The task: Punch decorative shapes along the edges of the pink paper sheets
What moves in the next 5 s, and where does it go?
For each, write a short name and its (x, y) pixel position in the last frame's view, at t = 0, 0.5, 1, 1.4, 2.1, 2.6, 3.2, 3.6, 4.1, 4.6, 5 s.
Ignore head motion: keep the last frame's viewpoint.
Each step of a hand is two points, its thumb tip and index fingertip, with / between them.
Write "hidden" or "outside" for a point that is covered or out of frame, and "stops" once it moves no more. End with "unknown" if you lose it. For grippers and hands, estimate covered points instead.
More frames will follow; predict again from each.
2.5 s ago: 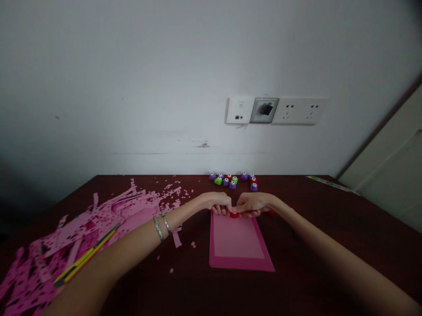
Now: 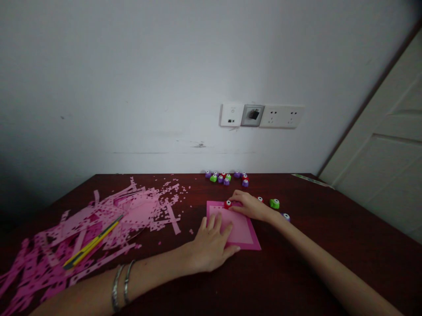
right hand: (232, 207)/(227, 205) (232, 206)/(227, 204) (234, 206)/(229, 204) (234, 206)/(228, 204) (231, 209)/(227, 205) (232, 208)/(228, 204) (232, 207)/(228, 205) (231, 209)/(228, 206) (235, 196)/(236, 199) (227, 203)/(238, 214) (229, 207)/(236, 213)

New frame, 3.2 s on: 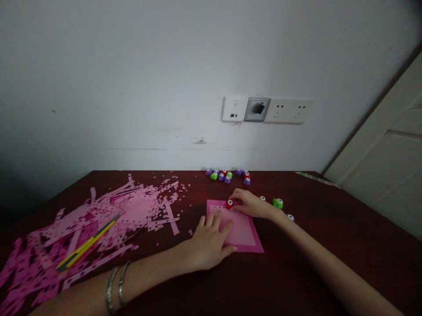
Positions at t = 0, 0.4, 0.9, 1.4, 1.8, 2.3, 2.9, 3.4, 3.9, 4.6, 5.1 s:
left hand: (237, 248)/(233, 222) (237, 249)/(232, 222) (235, 226)/(228, 215) (235, 196)/(223, 208) (237, 204)/(224, 209) (238, 205)/(224, 208) (234, 227)/(231, 217) (235, 236)/(234, 217) (235, 236)/(234, 218) (227, 210)/(227, 199) (221, 209)/(218, 198)
right hand: (233, 207)/(229, 204) (232, 209)/(229, 205) (237, 196)/(238, 199) (228, 203)/(240, 215) (230, 207)/(237, 213) (232, 206)/(238, 209) (230, 201)/(243, 211) (233, 209)/(227, 203) (235, 207)/(226, 205) (234, 207)/(228, 202) (232, 205)/(229, 201)

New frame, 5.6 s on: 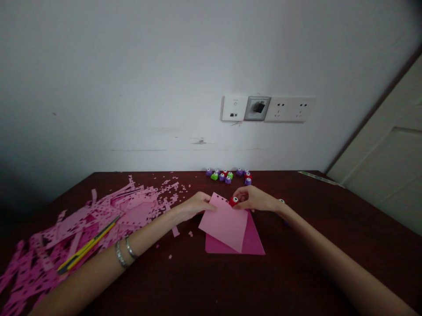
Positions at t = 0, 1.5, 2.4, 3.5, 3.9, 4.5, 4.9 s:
red craft punch: (234, 202) (234, 204) (233, 205) (231, 205) (228, 200) (227, 196) (226, 195)
light pink paper sheet: (226, 222) (231, 230) (231, 233) (228, 230) (227, 223) (228, 219) (231, 218)
left hand: (219, 212)/(221, 209) (225, 226)/(230, 215) (225, 229)/(232, 217) (233, 204)/(233, 197) (229, 199)/(230, 194) (227, 195)/(228, 194) (226, 194)/(229, 192)

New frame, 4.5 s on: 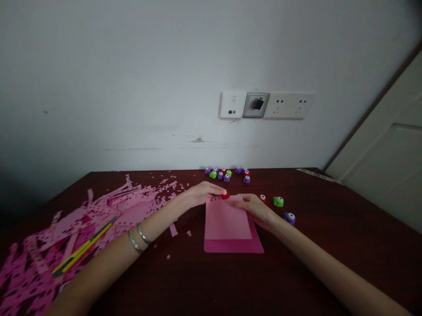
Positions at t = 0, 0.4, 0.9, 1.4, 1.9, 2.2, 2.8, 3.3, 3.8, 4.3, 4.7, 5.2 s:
red craft punch: (226, 195) (224, 193) (224, 192) (221, 194) (221, 195) (218, 192) (215, 183) (226, 190) (229, 190) (254, 193) (300, 205) (303, 210)
light pink paper sheet: (227, 218) (229, 217) (229, 215) (229, 219) (230, 220) (230, 224) stops
left hand: (225, 194)/(226, 193) (224, 193)/(228, 190) (223, 198)/(227, 189) (218, 198)/(224, 190) (217, 199)/(224, 191) (215, 195)/(220, 188) (212, 183)/(216, 181) (222, 189)/(228, 189) (226, 191)/(231, 188) (227, 198)/(230, 197) (232, 261)/(237, 233) (229, 256)/(237, 238)
right hand: (230, 203)/(228, 204) (229, 203)/(226, 206) (229, 204)/(227, 205) (227, 206)/(226, 208) (228, 207)/(226, 209) (227, 210)/(225, 211) (235, 204)/(241, 208) (232, 196)/(228, 190) (233, 196)/(227, 186) (257, 199)/(253, 191) (303, 210)/(301, 203) (305, 215)/(304, 209)

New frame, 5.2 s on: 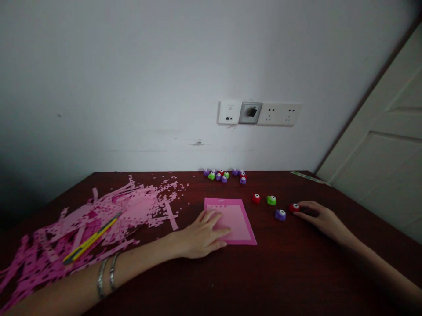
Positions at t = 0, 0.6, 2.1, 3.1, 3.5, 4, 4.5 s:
purple craft punch: (224, 179) (224, 179) (224, 178) (225, 199) stops
left hand: (225, 245)/(233, 231) (221, 248)/(230, 228) (225, 182)/(224, 182) (224, 203)/(220, 195) (215, 213)/(213, 205) (207, 207)/(204, 208) (208, 205)/(206, 208)
right hand: (296, 212)/(295, 208) (290, 195)/(285, 188) (226, 181)/(225, 181) (231, 200)/(228, 195) (235, 208)/(236, 207) (235, 207)/(237, 209) (233, 203)/(234, 207)

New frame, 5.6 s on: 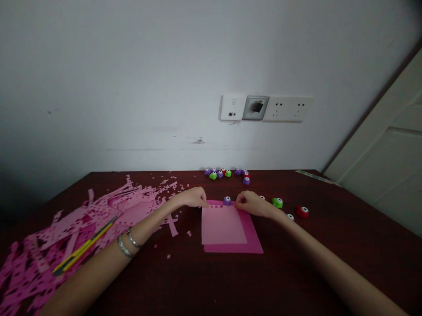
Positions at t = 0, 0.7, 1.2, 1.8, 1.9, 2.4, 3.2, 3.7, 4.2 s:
left hand: (209, 207)/(201, 208) (209, 205)/(202, 207) (210, 206)/(201, 207) (209, 203)/(202, 206) (209, 202)/(202, 205) (210, 200)/(203, 203) (234, 195)/(220, 200) (234, 199)/(222, 202) (238, 218)/(228, 208)
right hand: (236, 204)/(239, 209) (236, 203)/(238, 207) (238, 204)/(238, 208) (236, 201)/(239, 207) (236, 200)/(239, 206) (235, 198)/(237, 203) (224, 198)/(237, 205) (224, 203)/(234, 204) (226, 195)/(238, 202)

